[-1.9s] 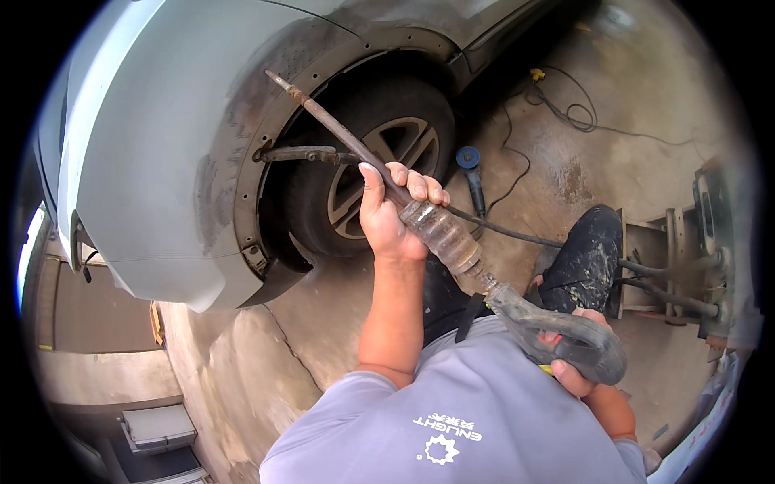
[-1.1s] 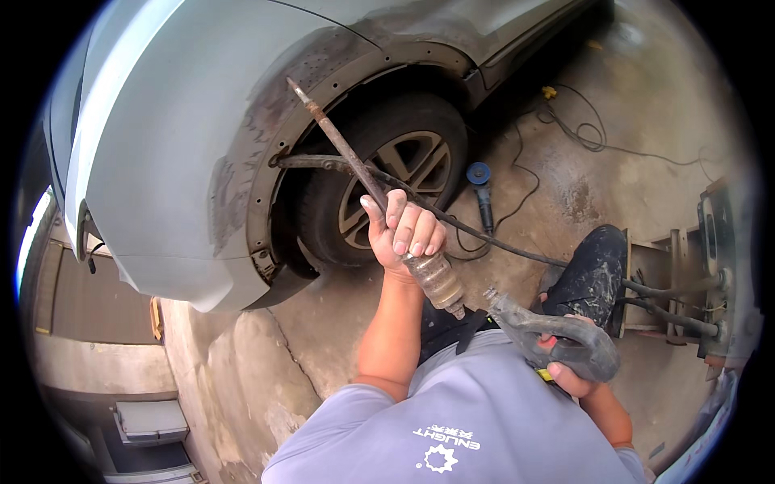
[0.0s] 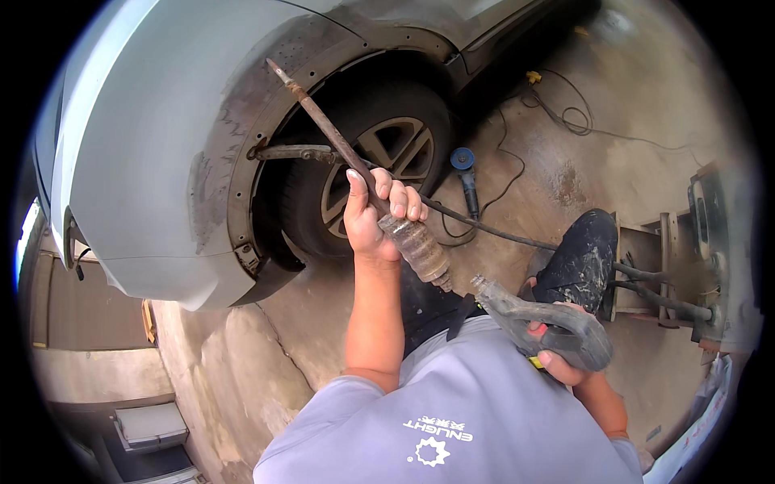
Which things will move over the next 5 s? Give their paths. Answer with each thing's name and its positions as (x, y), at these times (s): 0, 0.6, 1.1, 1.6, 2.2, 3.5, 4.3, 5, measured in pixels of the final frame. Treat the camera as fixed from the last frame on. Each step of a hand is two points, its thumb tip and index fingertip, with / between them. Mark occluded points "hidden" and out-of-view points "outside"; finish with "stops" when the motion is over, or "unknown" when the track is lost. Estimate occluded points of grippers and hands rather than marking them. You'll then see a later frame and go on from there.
rusty slide hammer rod with ribbed weight: (366, 177) (382, 179) (379, 164) (382, 167) (364, 165) (371, 192) (362, 179) (346, 192)
left hand: (348, 172)/(380, 196) (353, 159)/(391, 180) (355, 156)/(397, 175) (341, 155)/(392, 167) (360, 165)/(393, 184) (344, 177)/(381, 195) (331, 170)/(378, 181) (340, 192)/(371, 216)

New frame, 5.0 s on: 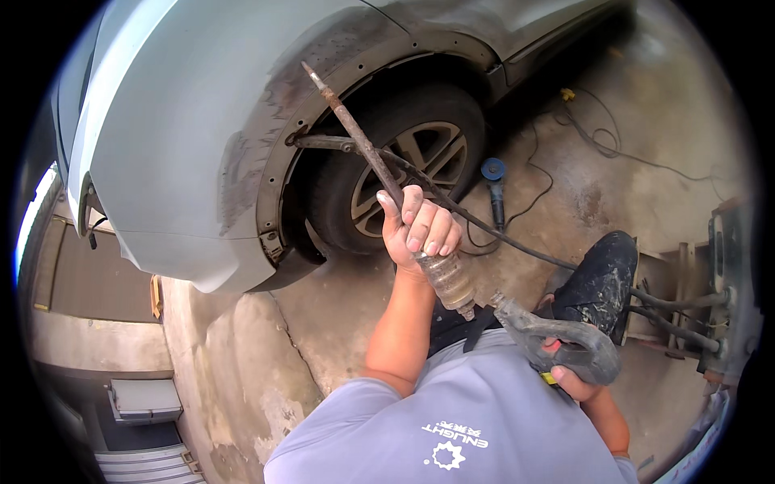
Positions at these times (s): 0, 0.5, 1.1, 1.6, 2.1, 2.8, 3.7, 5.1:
rusty slide hammer rod with ribbed weight: (391, 188) (398, 183) (407, 205) (408, 191) (406, 189) (404, 187) (417, 200) (406, 187)
grey spot welder gun with red trigger: (561, 335) (560, 334) (562, 347) (565, 352) (564, 342) (561, 339) (560, 347) (559, 338)
left hand: (385, 187)/(415, 214) (391, 190)/(423, 211) (380, 184)/(416, 206) (386, 181)/(423, 202) (378, 181)/(423, 197) (393, 190)/(422, 216) (391, 182)/(422, 206) (394, 189)/(419, 219)
right hand: (554, 366)/(557, 340) (553, 369)/(555, 343) (553, 378)/(557, 348) (559, 383)/(561, 355) (556, 374)/(560, 346) stops

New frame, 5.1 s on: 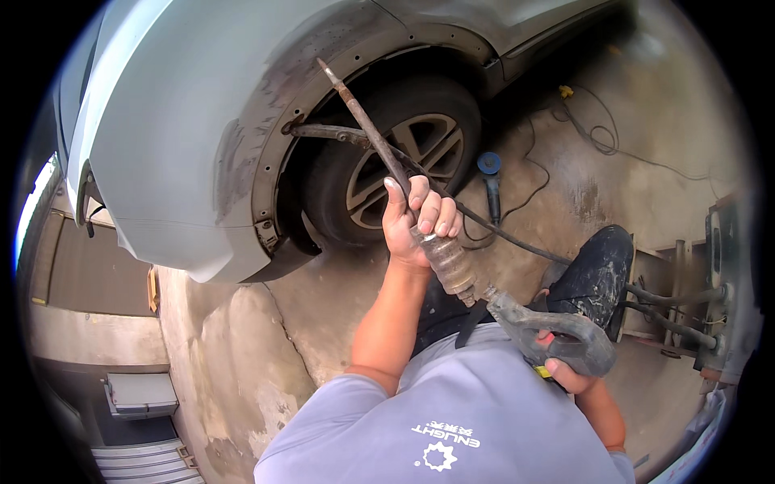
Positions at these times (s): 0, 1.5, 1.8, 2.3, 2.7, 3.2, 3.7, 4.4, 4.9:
rusty slide hammer rod with ribbed weight: (398, 175) (400, 184) (392, 171) (387, 185) (390, 184) (378, 174) (386, 183) (396, 184) (386, 178)
left hand: (386, 178)/(411, 207) (381, 177)/(418, 199) (360, 155)/(406, 168) (382, 194)/(408, 222) (387, 196)/(418, 217) (372, 186)/(404, 207) (371, 181)/(402, 204) (375, 176)/(409, 198) (372, 178)/(408, 201)
right hand: (548, 361)/(549, 334) (554, 366)/(560, 331) (552, 368)/(561, 332) (558, 361)/(569, 318) (558, 363)/(570, 319) (553, 360)/(560, 325) (549, 363)/(550, 339) (548, 366)/(552, 336) (546, 369)/(559, 339)

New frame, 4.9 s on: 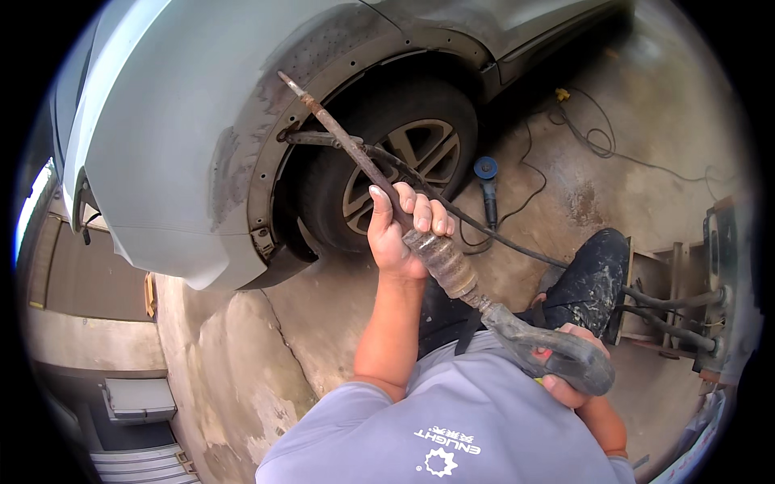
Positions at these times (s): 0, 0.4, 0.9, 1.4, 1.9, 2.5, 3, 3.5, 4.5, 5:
rusty slide hammer rod with ribbed weight: (384, 186) (388, 181) (390, 184) (387, 184) (388, 185) (378, 190) (382, 186) (391, 177) (397, 184) (400, 179)
left hand: (369, 187)/(406, 210) (373, 185)/(409, 207) (374, 184)/(409, 207) (373, 185)/(407, 208) (368, 184)/(406, 204) (368, 193)/(395, 224) (374, 191)/(406, 215) (391, 182)/(418, 205) (383, 177)/(415, 201) (386, 176)/(420, 199)
right hand: (544, 377)/(558, 348) (547, 375)/(560, 348) (547, 377)/(561, 350) (546, 378)/(561, 359) (547, 381)/(559, 364) (538, 374)/(541, 349) (539, 369)/(540, 344) (540, 366)/(542, 340) (541, 369)/(546, 344) (542, 371)/(543, 349)

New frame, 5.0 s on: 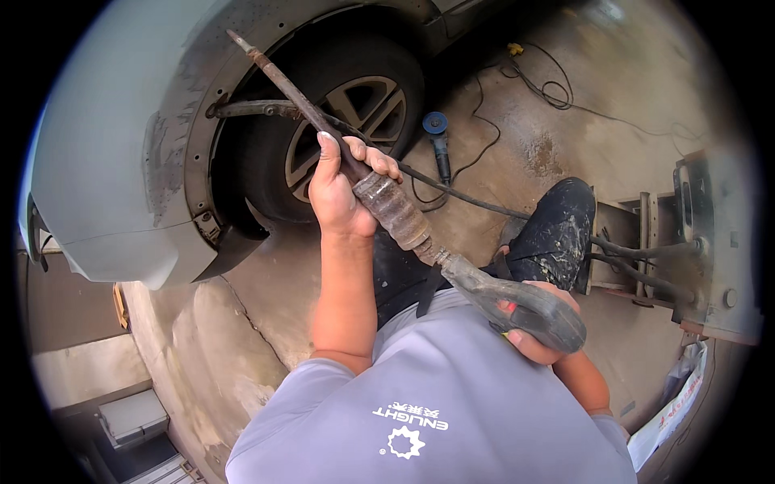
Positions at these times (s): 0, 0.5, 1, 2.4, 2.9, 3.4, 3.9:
rusty slide hammer rod with ribbed weight: (333, 137) (334, 137) (331, 135) (327, 128) (319, 122) (325, 241) (375, 335)
grey spot welder gun with red trigger: (516, 300) (520, 304) (520, 310) (518, 308) (514, 275) (533, 268) (584, 323)
left hand: (318, 136)/(357, 156) (315, 136)/(357, 158) (315, 138)/(355, 162) (292, 116)/(347, 129) (319, 136)/(356, 166) (333, 255)/(339, 264) (381, 327)/(383, 332)
right hand: (514, 331)/(512, 307) (519, 336)/(522, 313) (518, 339)/(524, 317) (515, 342)/(521, 313) (524, 312)/(526, 273) (540, 295)/(548, 264) (576, 319)/(584, 302)

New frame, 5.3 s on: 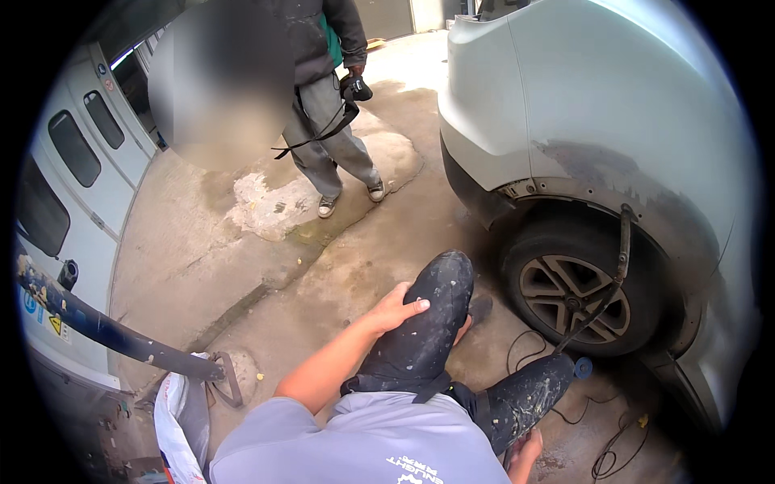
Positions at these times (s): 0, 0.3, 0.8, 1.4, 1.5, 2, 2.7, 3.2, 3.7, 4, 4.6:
black zippered waist pouch with strap: (355, 88) (355, 88) (355, 124) (353, 140) (371, 194) (403, 226) (408, 259) (404, 271) (412, 278) (428, 281) (437, 285)
left hand: (428, 301)/(418, 287) (390, 217)/(378, 209) (368, 130)/(354, 140) (387, 217)/(377, 226) (396, 255)/(386, 262) (425, 285)/(410, 292) (389, 293)/(389, 317) (389, 308)/(372, 318) (376, 315)/(371, 309) (400, 312)/(407, 297) (410, 315)/(410, 298)
right hand: (533, 428)/(530, 427) (530, 421)/(531, 415) (509, 404)/(516, 403) (438, 303)/(447, 291) (414, 286)/(422, 274) (422, 297)/(433, 273) (397, 319)/(409, 317) (418, 314)/(424, 321) (430, 322)/(437, 311) (423, 325)/(429, 321) (454, 314)/(467, 316)

